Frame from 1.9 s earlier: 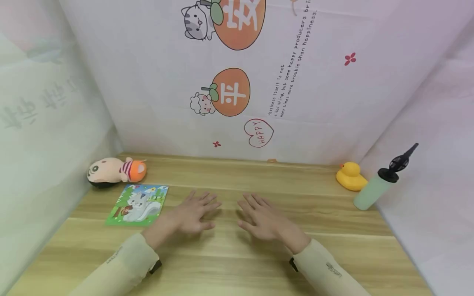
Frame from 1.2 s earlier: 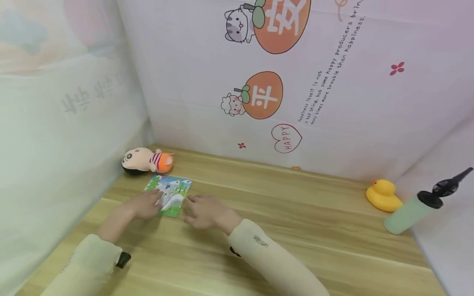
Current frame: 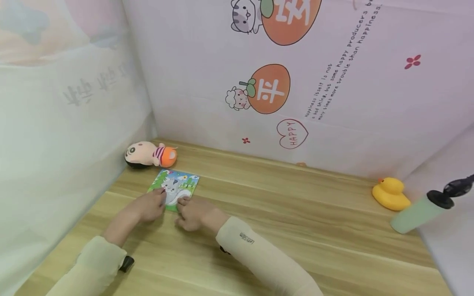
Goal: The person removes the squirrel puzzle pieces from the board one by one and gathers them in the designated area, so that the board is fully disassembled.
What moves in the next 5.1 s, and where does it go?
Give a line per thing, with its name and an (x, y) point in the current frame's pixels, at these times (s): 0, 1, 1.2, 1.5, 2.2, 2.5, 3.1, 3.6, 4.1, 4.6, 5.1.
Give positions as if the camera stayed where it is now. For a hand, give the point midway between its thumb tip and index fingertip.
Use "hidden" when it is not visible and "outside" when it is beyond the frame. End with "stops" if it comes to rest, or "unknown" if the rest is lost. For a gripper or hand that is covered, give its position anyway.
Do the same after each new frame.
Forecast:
squirrel puzzle board: (175, 189) (206, 191) (215, 191) (229, 191) (244, 190) stops
green and blue puzzle piece: (190, 181) (221, 184) (231, 183) (244, 184) (259, 183) (259, 183) (259, 182) (258, 183) hidden hidden hidden
light blue puzzle piece: (178, 178) (209, 180) (218, 180) (232, 181) (247, 180) (247, 180) (247, 178) hidden hidden hidden hidden
green tree puzzle piece: (161, 178) (194, 179) (203, 179) (217, 180) (233, 179) (233, 179) hidden hidden hidden hidden hidden
left hand: (171, 199) (203, 204) (213, 204) (225, 204) (240, 204) (241, 202) (243, 197) (251, 190) (250, 191) (251, 191) (251, 195)
right hand: (180, 212) (214, 212) (226, 210) (241, 211) (258, 210) (257, 210) (255, 206) (254, 200) (257, 183) stops

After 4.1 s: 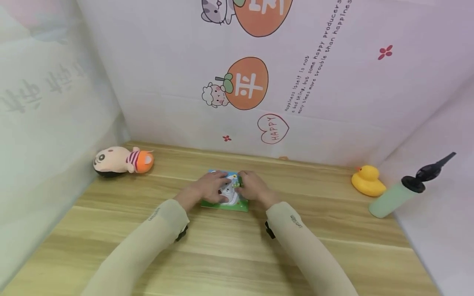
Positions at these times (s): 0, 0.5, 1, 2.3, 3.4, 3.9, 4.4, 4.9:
green and blue puzzle piece: hidden hidden hidden (239, 179) (240, 179) (264, 177) (304, 189) (310, 193)
right hand: (241, 181) (240, 181) (241, 181) (241, 181) (244, 176) (271, 172) (310, 184) (315, 188)

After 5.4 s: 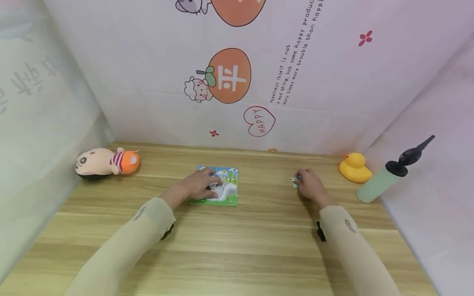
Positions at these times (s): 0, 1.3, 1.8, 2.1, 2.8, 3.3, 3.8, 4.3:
light blue puzzle piece: hidden hidden (215, 173) (215, 173) (216, 173) (217, 172) (216, 172) (235, 168)
left hand: (225, 190) (224, 184) (213, 177) stops
right hand: (301, 179) (240, 175) (227, 178) (224, 176) (226, 178) (225, 176) (228, 173) (249, 166)

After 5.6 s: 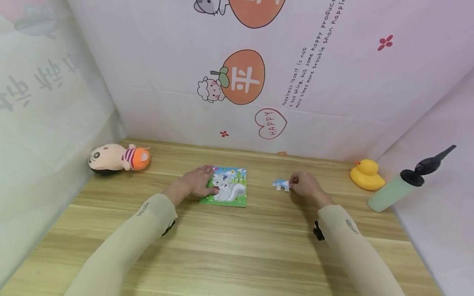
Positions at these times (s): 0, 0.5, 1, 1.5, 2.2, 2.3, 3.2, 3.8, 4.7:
green tree puzzle piece: hidden hidden hidden hidden hidden hidden (210, 176) (211, 176) (223, 170)
right hand: (295, 186) (294, 185) (294, 186) (277, 178) (219, 186) (219, 184) (220, 181) (221, 180) (233, 173)

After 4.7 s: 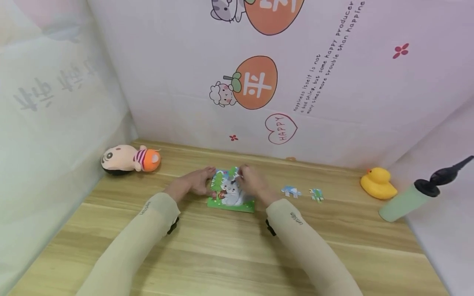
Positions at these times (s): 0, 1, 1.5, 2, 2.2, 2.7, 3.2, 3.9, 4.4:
green tree puzzle piece: (232, 173) (269, 187) (267, 187) hidden hidden hidden hidden hidden hidden
right hand: (242, 177) (276, 191) (272, 186) (250, 189) stops

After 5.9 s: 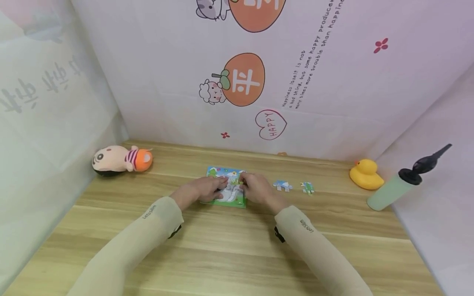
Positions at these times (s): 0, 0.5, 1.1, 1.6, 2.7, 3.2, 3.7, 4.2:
white and green puzzle piece: (236, 187) (236, 187) (235, 186) (238, 184) (310, 211) (311, 210) (311, 211) (317, 211)
right hand: (244, 185) (244, 186) (244, 186) (247, 182) (321, 207) (321, 208) (321, 208) (267, 186)

